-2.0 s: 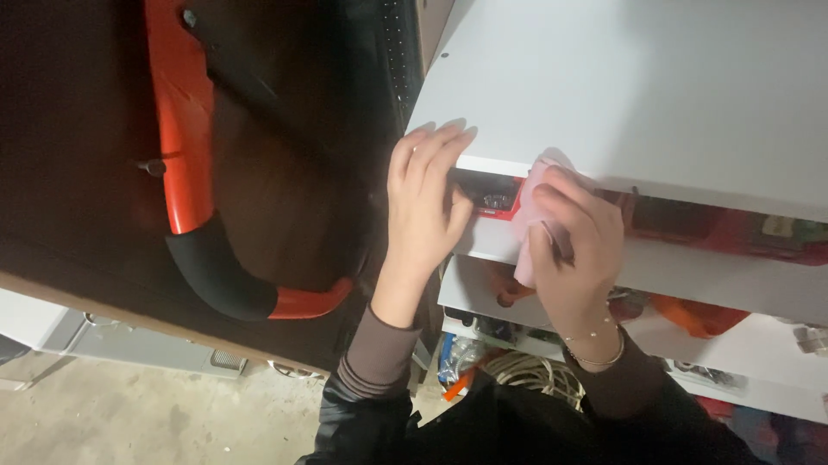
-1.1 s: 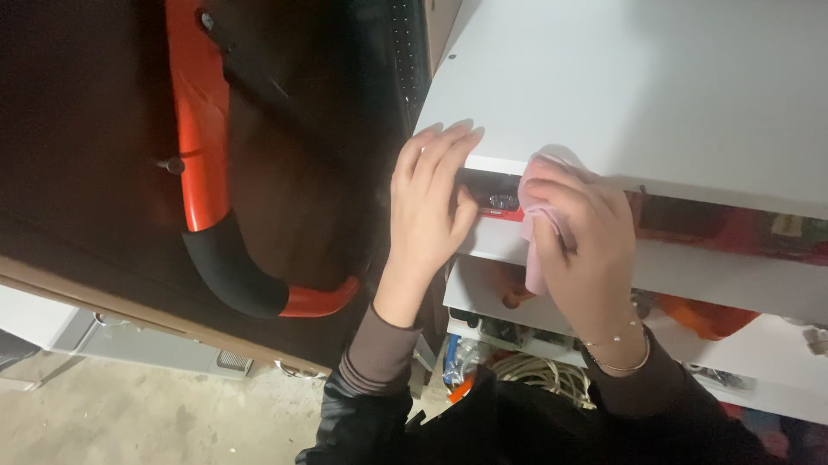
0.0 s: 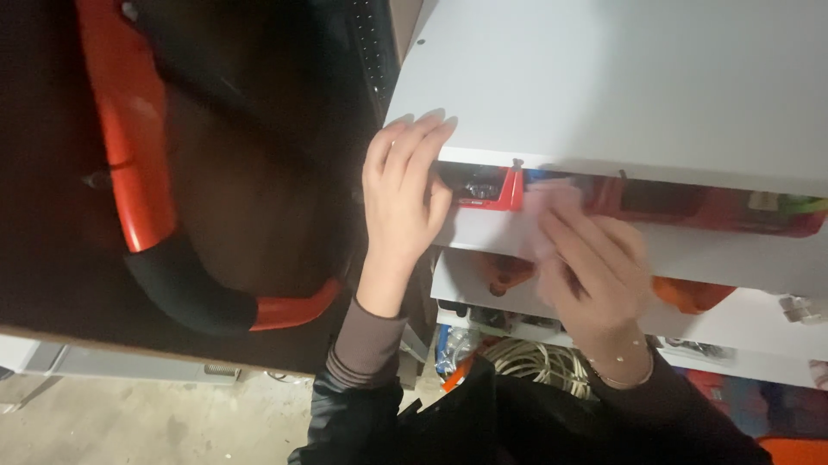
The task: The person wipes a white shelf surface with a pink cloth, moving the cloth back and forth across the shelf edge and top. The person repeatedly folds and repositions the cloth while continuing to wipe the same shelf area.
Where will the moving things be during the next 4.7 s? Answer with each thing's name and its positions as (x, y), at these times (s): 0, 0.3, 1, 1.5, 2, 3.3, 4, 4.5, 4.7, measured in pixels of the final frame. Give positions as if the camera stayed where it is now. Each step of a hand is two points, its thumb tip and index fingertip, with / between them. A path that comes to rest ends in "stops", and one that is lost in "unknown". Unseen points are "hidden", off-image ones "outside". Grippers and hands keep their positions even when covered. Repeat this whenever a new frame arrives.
pink cloth: (549, 222) (647, 203) (740, 174) outside outside outside outside outside outside
left hand: (429, 169)/(453, 123) (427, 173)/(453, 124) (428, 179)/(455, 128) (437, 166)/(447, 129) (441, 175)/(439, 128) outside outside outside outside
right hand: (550, 235)/(546, 218) (683, 210)/(676, 200) (763, 186)/(750, 164) outside outside outside outside outside outside

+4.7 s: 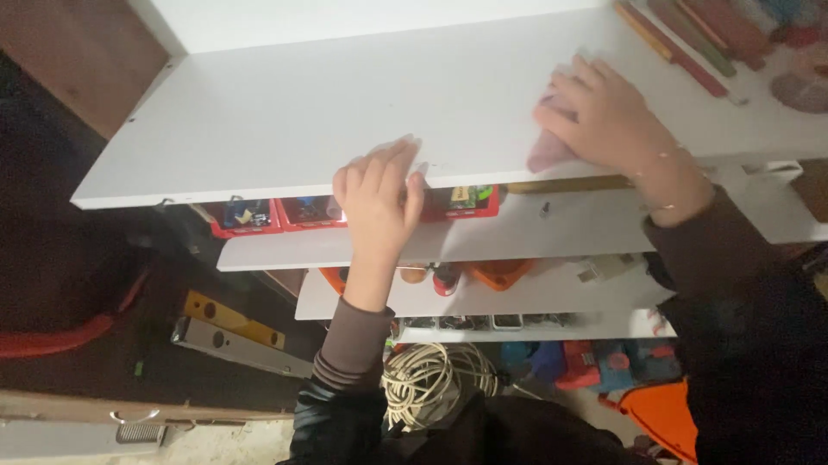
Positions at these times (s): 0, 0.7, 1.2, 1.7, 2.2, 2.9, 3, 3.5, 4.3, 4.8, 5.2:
pink cloth: (554, 136) (670, 194) (574, 95) (468, 57) (355, 87) (393, 61) (389, 58) (436, 66) (434, 68) (462, 67) (477, 73)
left hand: (414, 171)/(416, 147) (414, 171)/(416, 148) (420, 176)/(417, 146) (432, 191)/(419, 145) (182, 214)/(210, 192) (137, 189)/(156, 171) (133, 188)/(154, 169) (134, 190)/(154, 167) (137, 184)/(158, 162) stops
right hand: (567, 100)/(560, 112) (668, 158)/(638, 150) (573, 95)/(572, 78) (470, 62)/(477, 63) (352, 94)/(358, 98) (376, 63)/(394, 66) (378, 63)/(387, 64) (466, 52)/(412, 65) (425, 50)/(398, 62) (483, 67)/(413, 57) (444, 41)/(431, 58)

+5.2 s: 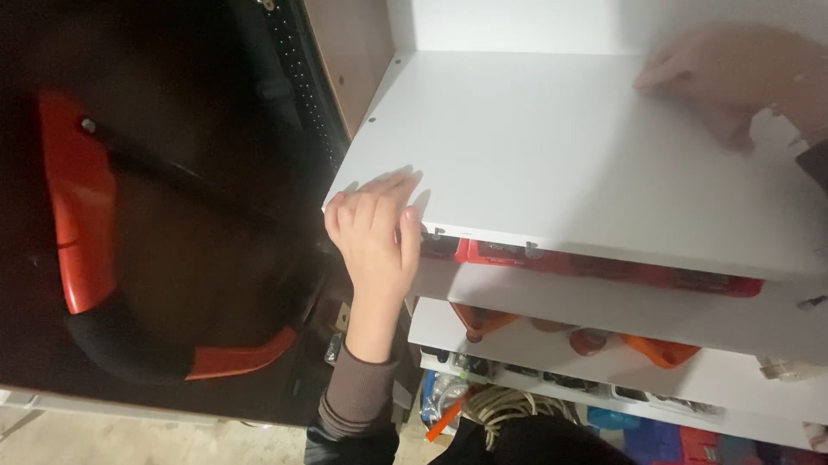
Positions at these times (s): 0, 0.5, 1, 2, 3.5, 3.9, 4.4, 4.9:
pink cloth: (722, 119) (730, 126) outside (541, 100) (366, 178) (387, 229) (460, 237) (462, 244)
left hand: (407, 207)/(418, 180) (410, 209)/(417, 181) (421, 227)/(422, 197) (421, 224)/(419, 198) (467, 280)/(433, 228) (397, 275)/(345, 238) outside/(531, 433) outside
right hand: (686, 77)/(656, 93) (693, 84)/(656, 97) (817, 145)/outside (526, 76)/(538, 83) (385, 208)/(353, 204) (402, 257)/(373, 260) (492, 259)/(444, 255) (480, 258)/(449, 258)

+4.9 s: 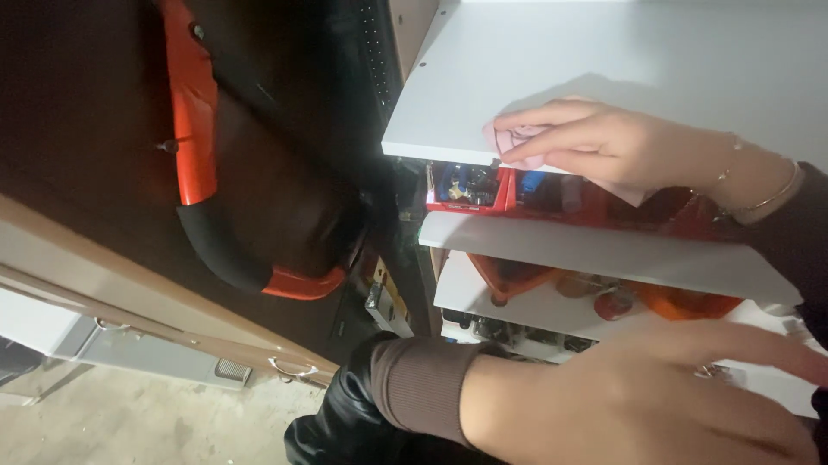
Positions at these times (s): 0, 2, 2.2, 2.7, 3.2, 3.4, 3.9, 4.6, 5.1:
pink cloth: (524, 146) (528, 129) (535, 133) (646, 174) (595, 178) (594, 183) (603, 211) (592, 247) (652, 215)
left hand: outside outside outside/(641, 461) (504, 146)/(500, 123) (499, 142)/(498, 115) (499, 141)/(499, 115) (499, 142)/(498, 116) (501, 148)/(498, 116) (506, 148)/(501, 114)
right hand: (543, 159)/(508, 163) (533, 138)/(517, 116) (543, 148)/(525, 132) (660, 190)/(641, 153) (614, 202)/(580, 166) (611, 213)/(583, 167) (605, 208)/(606, 170) (598, 220)/(605, 190) (640, 227)/(653, 195)

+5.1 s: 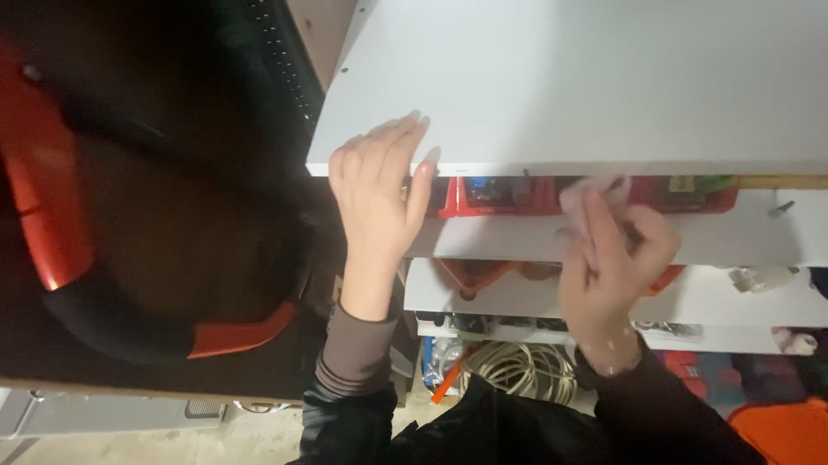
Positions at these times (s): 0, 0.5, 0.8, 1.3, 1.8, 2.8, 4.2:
pink cloth: (590, 209) outside (657, 169) outside outside outside outside
left hand: (436, 160)/(426, 124) (425, 160)/(428, 124) (428, 159)/(428, 121) (408, 173)/(407, 133) (646, 242)/(636, 194) (746, 146)/(727, 142) (764, 137)/(744, 135)
right hand: (581, 221)/(588, 190) outside/(824, 152) (657, 178)/(648, 151) outside outside outside outside

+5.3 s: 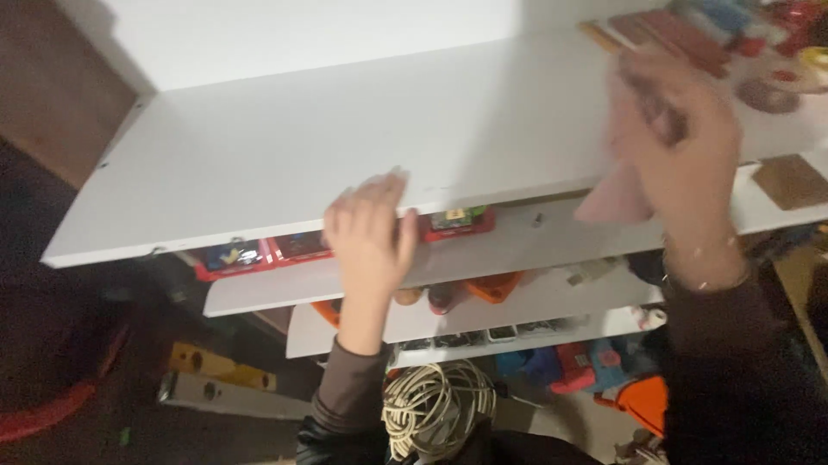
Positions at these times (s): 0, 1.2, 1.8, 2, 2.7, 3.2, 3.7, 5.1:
pink cloth: (624, 161) (181, 148) (221, 171) (204, 192) (122, 189) (157, 170) (208, 173) (99, 241)
left hand: (412, 209)/(403, 176) (137, 254)/(108, 222) (170, 265)/(141, 224) (168, 262)/(140, 222) (162, 258)/(136, 223) (152, 258)/(145, 227) (160, 256)/(151, 226) (95, 318)/(56, 275)
right hand: (607, 100)/(611, 75) (202, 194)/(171, 167) (139, 160)/(143, 144) (116, 187)/(113, 171) (112, 197)/(107, 202) (137, 183)/(136, 181) (148, 163)/(149, 171) (106, 247)/(82, 257)

